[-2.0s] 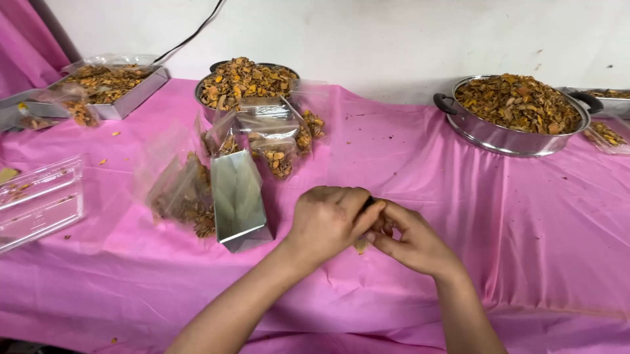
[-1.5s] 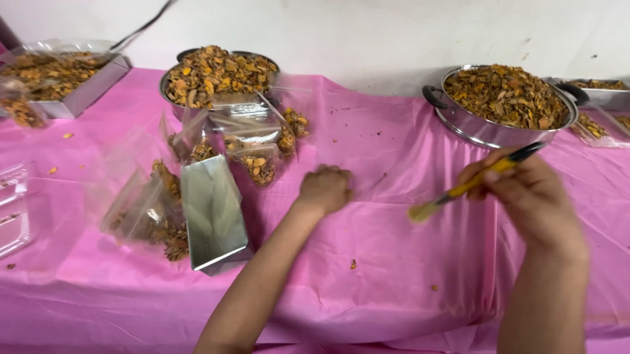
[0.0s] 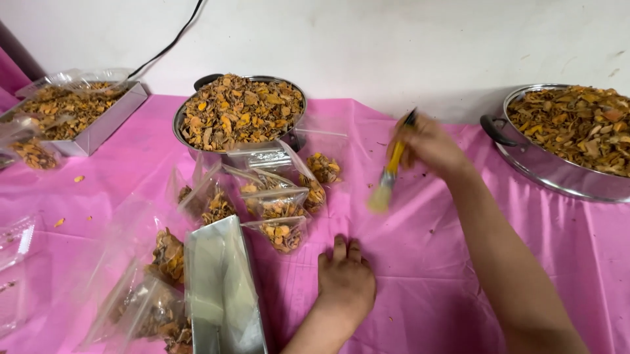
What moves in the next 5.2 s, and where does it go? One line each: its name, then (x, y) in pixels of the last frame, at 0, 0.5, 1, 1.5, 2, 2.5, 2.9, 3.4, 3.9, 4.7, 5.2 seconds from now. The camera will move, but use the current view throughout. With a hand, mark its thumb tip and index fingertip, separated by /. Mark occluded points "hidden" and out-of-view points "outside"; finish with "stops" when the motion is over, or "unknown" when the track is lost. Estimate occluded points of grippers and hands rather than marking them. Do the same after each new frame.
yellow-handled paintbrush: (393, 165) (379, 168) (392, 123) (385, 119) (411, 155) (426, 161) (435, 145) (466, 166) (459, 143) (453, 129) hidden
left hand: (365, 281)/(360, 256) (369, 291)/(359, 270) (374, 299)/(359, 279) (354, 275)/(336, 256) (352, 280)/(331, 258) (349, 291)/(339, 267) (351, 286)/(334, 264) (346, 283)/(338, 271) (349, 283)/(341, 279) (343, 293)/(342, 286) (344, 286)/(340, 279)
right hand: (395, 133)/(396, 135) (373, 143)/(372, 146) (395, 124)/(388, 125) (382, 114)/(379, 116) (422, 136)/(409, 143) (427, 142)/(421, 151) (442, 130)/(433, 135) (460, 145)/(456, 160) (451, 125)/(441, 127) (464, 103)/(453, 108) (447, 120)/(442, 116)

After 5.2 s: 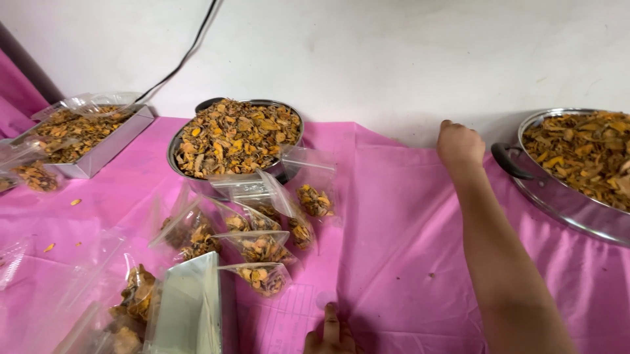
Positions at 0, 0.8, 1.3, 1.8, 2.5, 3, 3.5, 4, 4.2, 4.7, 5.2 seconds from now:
yellow-handled paintbrush: hidden hidden (490, 180) (573, 288) outside outside (592, 229) (554, 223) (572, 216) (510, 219) (429, 274)
left hand: (340, 326)/(336, 317) (351, 334)/(343, 322) (359, 306)/(354, 309) (358, 294)/(352, 291) (358, 303)/(354, 295) (359, 301)/(354, 295) (360, 300)/(354, 294) (359, 300)/(352, 294) (361, 301)/(354, 295) (359, 300)/(353, 292) (356, 292)/(350, 290)
right hand: (455, 142)/(450, 136) (378, 138)/(382, 142) (499, 179)/(496, 171) (574, 304)/(564, 287) outside outside (619, 229)/(617, 231) (623, 199)/(607, 202) (584, 205)/(579, 209) (574, 194)/(552, 202) (446, 235)/(431, 227)

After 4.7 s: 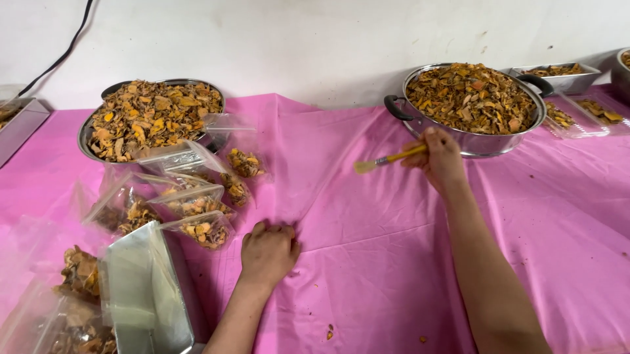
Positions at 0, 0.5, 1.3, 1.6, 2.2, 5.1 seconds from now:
yellow-handled paintbrush: (398, 156) (341, 203) (332, 216) (308, 206) (317, 273) (401, 295)
left hand: (295, 243)/(290, 239) (291, 237)/(288, 238) (273, 233)/(278, 222) (270, 235)/(277, 219) (269, 224)/(276, 218) unknown
right hand: (433, 129)/(421, 138) (346, 171)/(338, 169) (332, 200)/(324, 205) (312, 208)/(303, 208) (321, 263)/(309, 268) unknown

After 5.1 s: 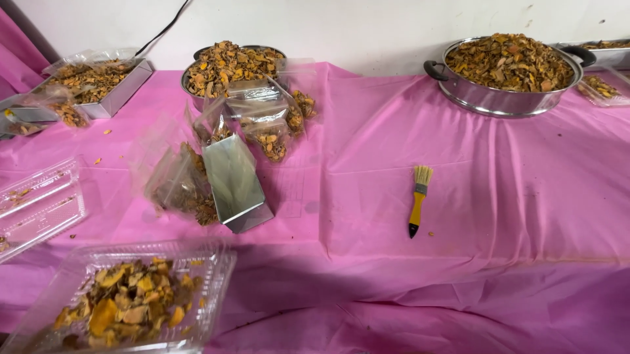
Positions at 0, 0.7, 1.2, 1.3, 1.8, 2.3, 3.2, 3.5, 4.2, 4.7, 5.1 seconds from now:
yellow-handled paintbrush: (418, 201) (418, 201) hidden hidden hidden (310, 139) (366, 130) (354, 115) (357, 107) (355, 133) (365, 150)
clear clamshell container with many small dried slices: (123, 320) (247, 262) (353, 212) (394, 181) (430, 134) (411, 168) (404, 156) (402, 127) (378, 94) (381, 84) (381, 84)
clear clamshell container with larger dried slices: hidden hidden hidden hidden hidden hidden (403, 176) (403, 176) (403, 176) (403, 176) (391, 142)

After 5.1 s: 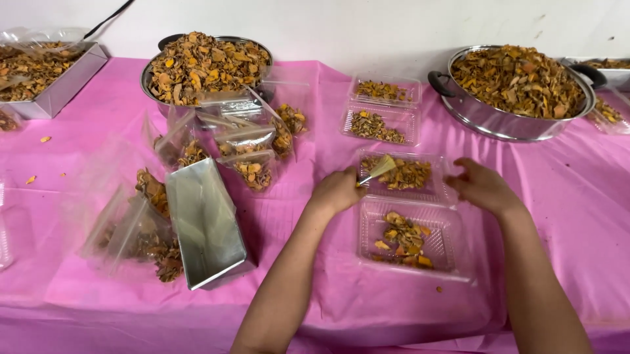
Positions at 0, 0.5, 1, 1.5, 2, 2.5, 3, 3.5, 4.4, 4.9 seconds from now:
yellow-handled paintbrush: (362, 181) (356, 168) (337, 164) (337, 164) (345, 173) (345, 165) (321, 165) (318, 165) (497, 225) (574, 229)
clear clamshell container with larger dried slices: (407, 206) (404, 198) (388, 194) (393, 192) (399, 192) (411, 184) (437, 189) (471, 213) stops
left hand: (364, 191)/(359, 189) (361, 185)/(355, 177) (338, 177)/(334, 172) (342, 176)/(335, 174) (350, 190)/(346, 183) (350, 184)/(345, 176) (315, 174)/(312, 173) (304, 176)/(306, 174) (428, 258)/(430, 233) (401, 269)/(406, 256)
right hand: (444, 178)/(456, 164) (438, 181)/(447, 166) (430, 184)/(433, 171) (438, 179)/(438, 165) (446, 174)/(445, 160) (471, 168)/(470, 156) (493, 178)/(489, 160) (524, 196)/(520, 180) (495, 269)/(507, 262) (614, 248)/(596, 248)

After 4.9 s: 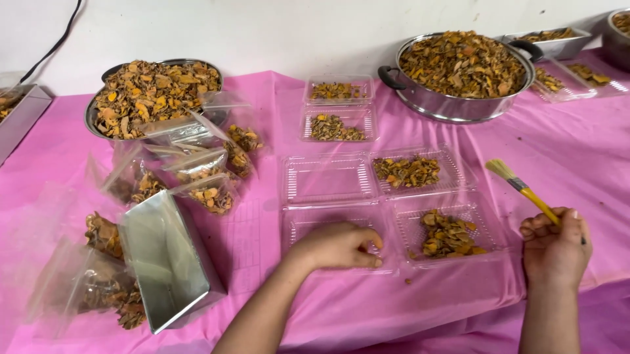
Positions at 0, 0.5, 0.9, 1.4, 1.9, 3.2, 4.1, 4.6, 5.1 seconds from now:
yellow-handled paintbrush: (532, 198) (541, 197) (540, 207) (498, 253) (477, 241) (512, 264) (510, 260) (560, 268) (543, 261)
small dark brown dried slice: hidden hidden (437, 217) (437, 195) (426, 182) (341, 250) stops
round tan dried slice: hidden hidden hidden hidden hidden (444, 199) (439, 188) (393, 214) (353, 237)
left hand: (375, 264)/(379, 251) (418, 230)/(421, 234) (427, 216)/(435, 221) (431, 197)/(435, 195) (430, 189)/(439, 187) (447, 206)/(452, 196) (442, 205)/(448, 180) (384, 220)/(393, 225) (422, 225)/(423, 232)
right hand: (569, 209)/(553, 212) (558, 210)/(556, 206) (548, 212)/(551, 210) (510, 252)/(515, 251) (498, 259)/(500, 254) (524, 281)/(525, 273) (524, 279)/(514, 270) (580, 272)/(569, 271) (557, 268)/(558, 266)

